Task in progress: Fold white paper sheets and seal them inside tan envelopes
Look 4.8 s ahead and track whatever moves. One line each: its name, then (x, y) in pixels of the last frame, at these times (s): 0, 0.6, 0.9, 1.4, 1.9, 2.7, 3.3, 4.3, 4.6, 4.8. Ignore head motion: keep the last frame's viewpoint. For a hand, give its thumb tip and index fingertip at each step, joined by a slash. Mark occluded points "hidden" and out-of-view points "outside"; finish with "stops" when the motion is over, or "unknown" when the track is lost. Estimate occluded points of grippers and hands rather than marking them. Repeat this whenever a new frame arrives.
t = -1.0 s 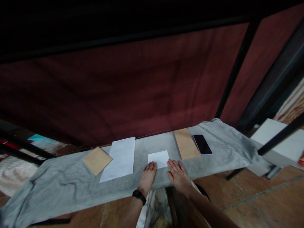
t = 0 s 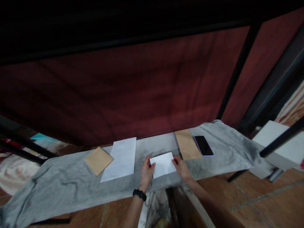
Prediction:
left hand: (153, 162)/(151, 155) (154, 164)/(152, 156) (154, 166)/(154, 158) (163, 168)/(162, 159) (169, 164)/(168, 157) (158, 165)/(157, 157) (162, 165)/(156, 157) (163, 165)/(156, 157) (161, 165)/(155, 157) (156, 166)/(151, 159)
right hand: (174, 160)/(172, 161) (174, 159)/(173, 158) (173, 159)/(172, 157) (167, 164)/(165, 158) (173, 166)/(169, 157) (166, 163)/(166, 156) (168, 164)/(169, 154) (173, 176)/(172, 165) stops

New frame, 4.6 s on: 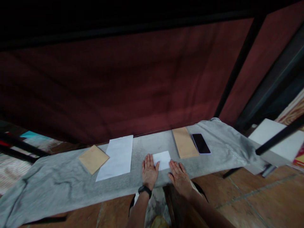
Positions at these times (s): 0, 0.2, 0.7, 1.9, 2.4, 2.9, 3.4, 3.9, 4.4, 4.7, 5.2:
small folded white paper: (159, 161) (159, 161) (159, 161) (159, 161) (159, 162) (152, 146) (156, 165) stops
left hand: (157, 163)/(151, 156) (153, 165)/(148, 158) (171, 163)/(169, 155) (150, 164)/(147, 157) (156, 158)/(159, 155) (150, 157)/(152, 156) (157, 175)/(160, 171) (159, 167)/(159, 160) (156, 167)/(153, 158) (157, 166)/(152, 158) (159, 167)/(152, 158)
right hand: (170, 174)/(169, 163) (170, 174)/(169, 163) (171, 174)/(169, 165) (170, 175)/(169, 163) (170, 174)/(170, 163) (172, 173)/(171, 161) (167, 172)/(164, 163) (164, 168)/(163, 159) (161, 165)/(160, 158) (164, 164)/(163, 155) (165, 168)/(164, 159)

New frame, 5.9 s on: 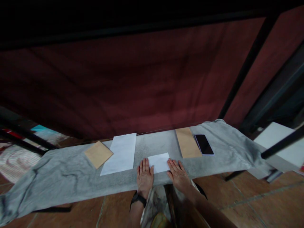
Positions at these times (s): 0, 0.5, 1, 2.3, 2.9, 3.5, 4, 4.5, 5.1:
small folded white paper: (159, 163) (159, 163) (159, 163) (159, 163) (159, 163) (159, 163) (159, 163) (159, 163) (160, 148)
left hand: (151, 168)/(147, 160) (166, 169)/(164, 160) (157, 170)/(154, 161) (157, 171)/(154, 161) (168, 163)/(166, 156) (155, 163)/(152, 155) (151, 163)/(149, 156) (153, 159)/(155, 155) (156, 155)/(158, 155)
right hand: (169, 173)/(167, 163) (170, 172)/(167, 164) (169, 171)/(167, 162) (170, 174)/(167, 165) (170, 173)/(167, 164) (169, 173)/(167, 164) (169, 173)/(166, 163) (169, 173)/(166, 164) (173, 170)/(173, 158)

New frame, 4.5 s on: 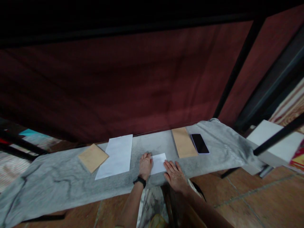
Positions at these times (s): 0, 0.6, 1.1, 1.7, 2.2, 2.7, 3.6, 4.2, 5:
small folded white paper: (156, 164) (157, 149) (156, 167) (157, 164) stops
left hand: (150, 160)/(152, 156) (152, 156)/(155, 156) (148, 177)/(152, 173) (153, 176)/(158, 170) (158, 170)/(159, 162) (163, 163)/(163, 158) (160, 164)/(161, 157) stops
right hand: (166, 174)/(163, 164) (170, 171)/(170, 158) (171, 174)/(163, 169) stops

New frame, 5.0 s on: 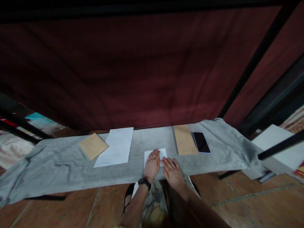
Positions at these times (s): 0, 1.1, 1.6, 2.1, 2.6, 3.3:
left hand: (159, 159)/(160, 152) (159, 159)/(160, 152) (155, 160)/(155, 152) (156, 162)/(157, 153) (149, 164)/(147, 155) (149, 166)/(149, 157)

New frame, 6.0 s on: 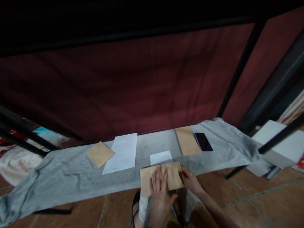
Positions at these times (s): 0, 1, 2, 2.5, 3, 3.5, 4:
small folded white paper: (161, 159) (161, 159) (162, 149) (171, 164) (170, 168) (170, 168) (174, 171)
long tan envelope: (161, 179) (160, 190) (144, 203) (147, 199) (151, 195) (154, 193) (158, 188)
left hand: (173, 192)/(168, 176) (170, 203)/(166, 179) (152, 207)/(140, 186) (155, 203)/(145, 182) (159, 199)/(151, 178) (160, 197)/(155, 176) (161, 196)/(159, 175)
right hand: (179, 173)/(175, 171) (177, 184)/(178, 187) (166, 151)/(166, 153) (175, 169)/(175, 169) (175, 176)/(173, 175) (174, 177)/(176, 180) (175, 176)/(173, 172)

